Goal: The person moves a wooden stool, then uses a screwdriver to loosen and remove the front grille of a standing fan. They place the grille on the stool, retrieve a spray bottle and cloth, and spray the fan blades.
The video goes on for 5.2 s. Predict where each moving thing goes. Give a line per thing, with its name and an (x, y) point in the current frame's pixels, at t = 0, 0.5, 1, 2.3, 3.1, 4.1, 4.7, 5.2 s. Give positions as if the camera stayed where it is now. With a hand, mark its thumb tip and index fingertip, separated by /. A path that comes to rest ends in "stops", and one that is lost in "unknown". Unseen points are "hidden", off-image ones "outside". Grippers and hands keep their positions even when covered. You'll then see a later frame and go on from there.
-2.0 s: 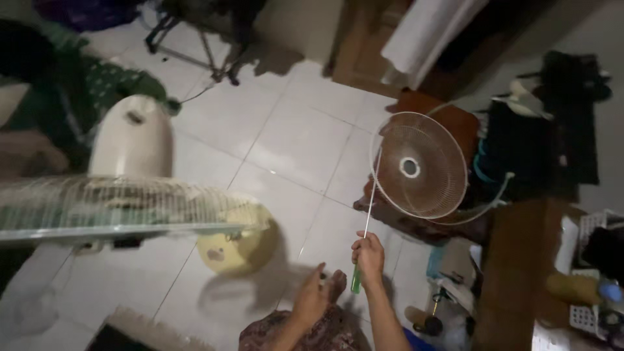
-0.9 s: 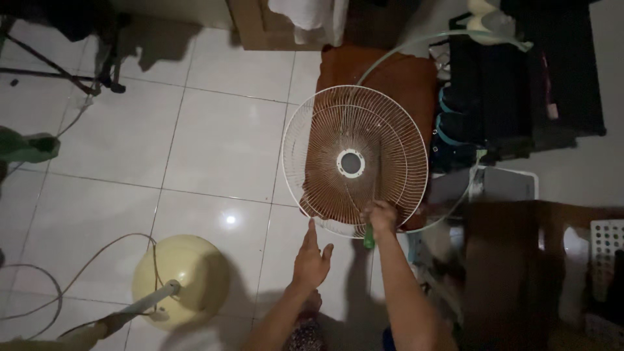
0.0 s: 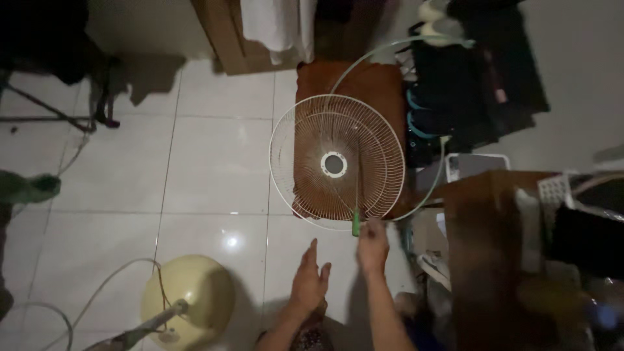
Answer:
standing fan with green blades: (151, 322) (151, 322) (151, 322) (151, 322) (151, 322) (151, 322) (143, 266) (122, 342)
left hand: (328, 266)/(313, 239) outside outside outside outside outside outside outside
right hand: (365, 227)/(369, 221) outside outside outside outside outside/(169, 346) outside outside

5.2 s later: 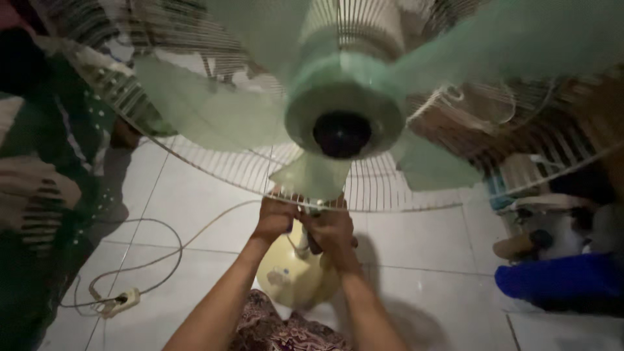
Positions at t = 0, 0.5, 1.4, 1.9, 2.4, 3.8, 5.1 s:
blue spray bottle with white nozzle: hidden hidden outside outside outside outside (277, 328)
yellow and grey cloth: (314, 229) (314, 281) outside outside outside outside outside
standing fan with green blades: (343, 117) (355, 152) (337, 214) (337, 214) (337, 214) (337, 214) outside
left hand: (299, 209)/(300, 201) (301, 227)/(296, 222) outside/(272, 335) outside outside outside outside/(262, 271)
right hand: (291, 210)/(315, 190) (290, 249)/(320, 229) outside/(301, 316) outside outside outside (328, 311)/(410, 333)

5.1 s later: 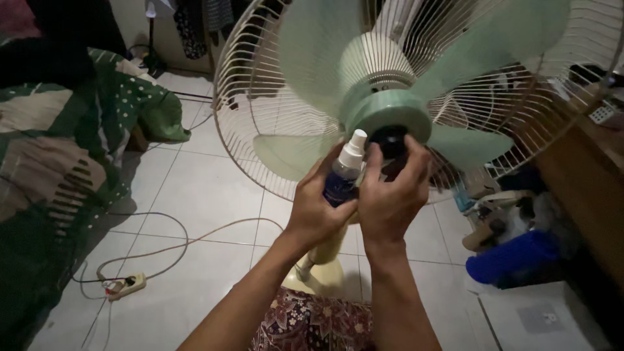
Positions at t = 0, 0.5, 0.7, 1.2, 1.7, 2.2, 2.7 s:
blue spray bottle with white nozzle: (345, 171) (351, 171) (349, 173) (345, 232) (373, 253) (379, 257) (367, 240)
yellow and grey cloth: (330, 244) (338, 236) (340, 239) (314, 221) (318, 289) (292, 303) (283, 319)
left hand: (357, 200)/(340, 139) (363, 205)/(347, 140) (362, 204)/(344, 143) (347, 260)/(343, 209) (311, 286)/(326, 269) (283, 286)/(285, 260) (278, 280)/(283, 263)
right hand: (374, 145)/(408, 138) (376, 145)/(402, 136) (374, 148)/(404, 137) (334, 245)/(347, 215) (389, 242)/(385, 208) (383, 250)/(385, 203) (351, 234)/(383, 198)

